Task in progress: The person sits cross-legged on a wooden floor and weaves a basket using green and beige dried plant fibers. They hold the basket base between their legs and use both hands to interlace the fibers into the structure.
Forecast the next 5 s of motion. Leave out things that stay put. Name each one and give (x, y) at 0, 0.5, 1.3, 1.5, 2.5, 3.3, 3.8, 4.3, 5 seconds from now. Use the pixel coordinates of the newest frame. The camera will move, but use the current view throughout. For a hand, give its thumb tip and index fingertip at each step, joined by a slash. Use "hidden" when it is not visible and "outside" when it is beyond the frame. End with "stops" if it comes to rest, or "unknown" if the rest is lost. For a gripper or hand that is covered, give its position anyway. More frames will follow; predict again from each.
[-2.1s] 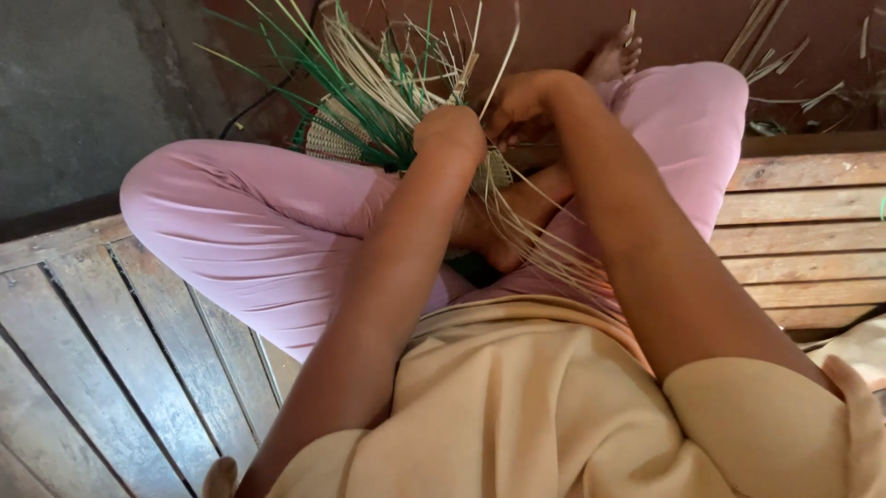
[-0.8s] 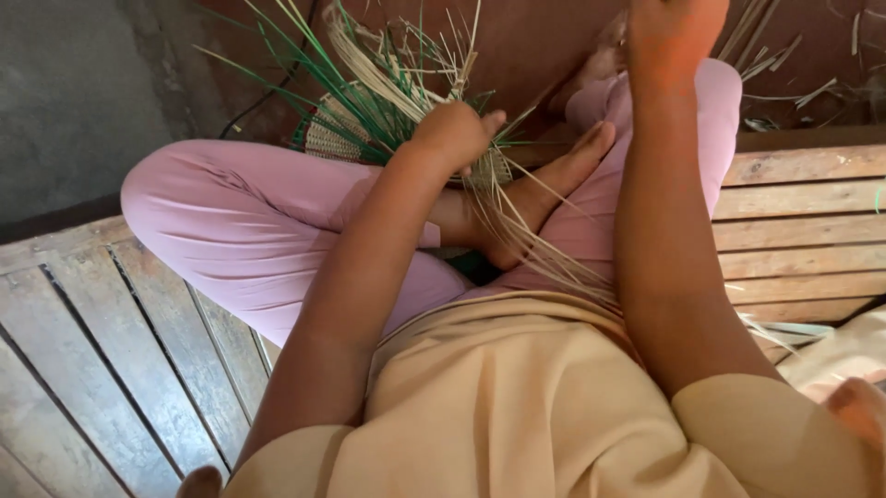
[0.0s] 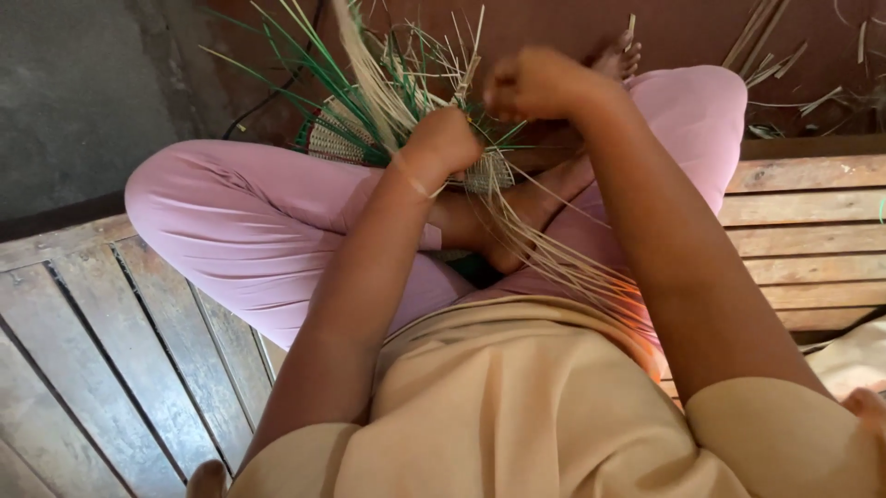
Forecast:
left hand: (459, 148)/(469, 158) (474, 142)/(469, 152) (470, 143)/(479, 158) (478, 139)/(482, 151) (461, 151)/(465, 154) (468, 151)/(479, 137) (433, 179)/(453, 177) (427, 156)/(445, 153) (447, 157)/(460, 149)
right hand: (480, 104)/(485, 113) (475, 114)/(486, 139) (526, 89)/(539, 80) (579, 42)/(584, 41) (492, 123)/(488, 133) (505, 145)/(492, 124) (502, 149)/(483, 129) (495, 148)/(484, 132) (493, 147)/(482, 134)

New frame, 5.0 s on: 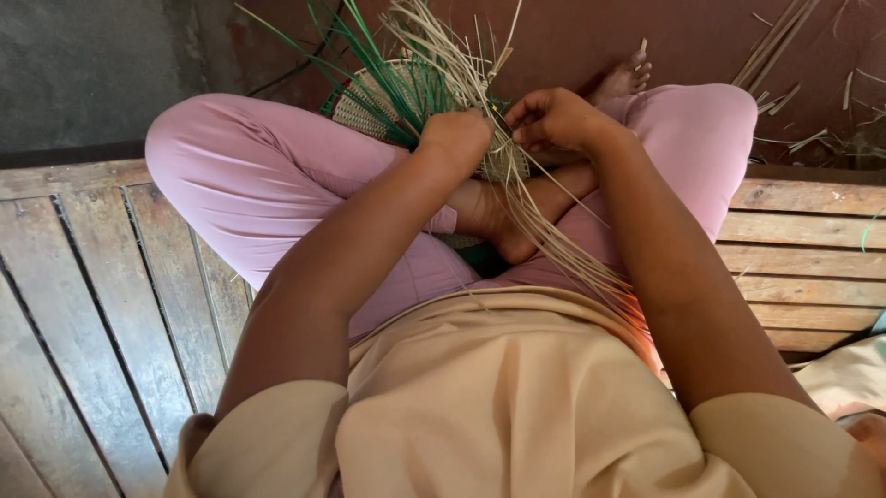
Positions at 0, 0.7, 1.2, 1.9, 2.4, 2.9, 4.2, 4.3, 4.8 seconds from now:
left hand: (468, 144)/(481, 138) (463, 129)/(467, 130) (466, 165)/(469, 147) (485, 162)/(471, 161) (495, 179)/(491, 169) (389, 286)/(371, 302) (469, 151)/(467, 152) (468, 154)/(467, 158) (450, 174)/(468, 169)
right hand: (515, 139)/(506, 124) (517, 139)/(508, 125) (515, 139)/(507, 125) (514, 138)/(507, 124) (514, 139)/(507, 125) (512, 141)/(505, 127) (476, 151)/(496, 129) (480, 148)/(497, 130) (523, 138)/(518, 138)

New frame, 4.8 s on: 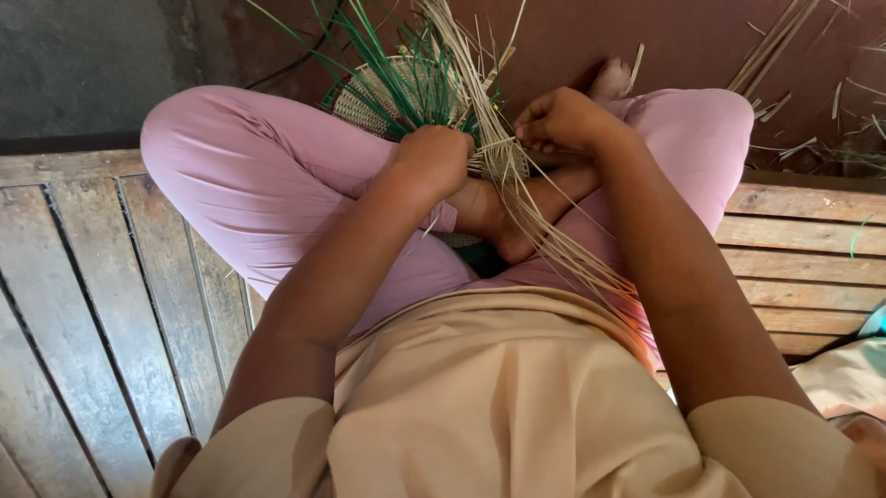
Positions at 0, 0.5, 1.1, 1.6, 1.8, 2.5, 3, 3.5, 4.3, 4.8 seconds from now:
green and beige woven basket: (424, 105) (423, 106) (429, 120) (441, 99) (441, 105) (448, 110) (444, 101) (443, 98) stops
left hand: (448, 171)/(467, 166) (451, 178)/(459, 177) (325, 162)/(309, 169) (164, 74)/(173, 82) (144, 155)/(155, 158) (157, 225)/(172, 228) (505, 155)/(506, 154) (507, 161)/(501, 169) (485, 158)/(484, 179) (498, 150)/(493, 176)
right hand: (522, 136)/(517, 136) (516, 137)/(504, 130) (520, 142)/(514, 141) (535, 134)/(539, 129) (529, 141)/(532, 135) (541, 149)/(536, 147) (528, 145)/(520, 142) (518, 141)/(517, 137) (518, 97)/(521, 93) (507, 133)/(512, 126)

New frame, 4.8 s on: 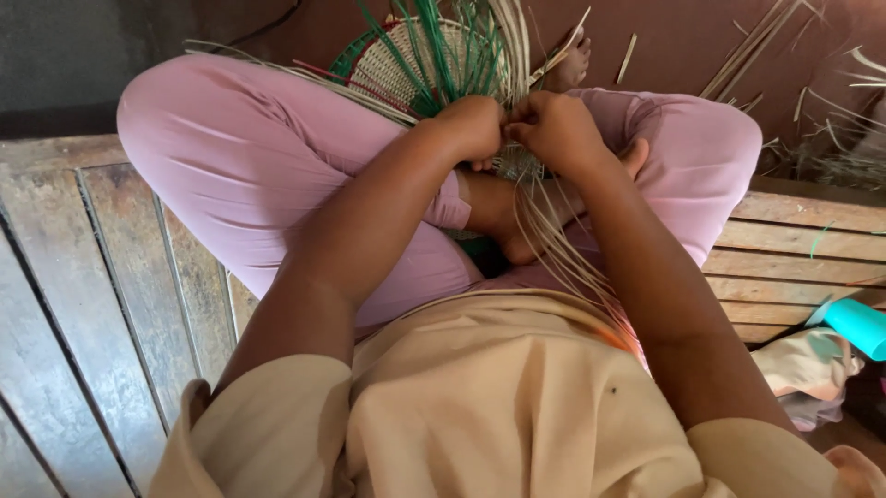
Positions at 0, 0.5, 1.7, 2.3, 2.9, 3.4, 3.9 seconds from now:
left hand: (500, 145)/(494, 173) (485, 159)/(485, 169) (513, 144)/(498, 172) (501, 160)/(492, 164) (492, 154)/(487, 170) (495, 146)/(494, 162) (485, 162)/(492, 149)
right hand: (510, 128)/(514, 121) (514, 132)/(517, 128) (566, 89)/(575, 74) (540, 129)/(527, 118) (513, 149)/(523, 143) (516, 103)/(544, 81) (498, 145)/(523, 136)

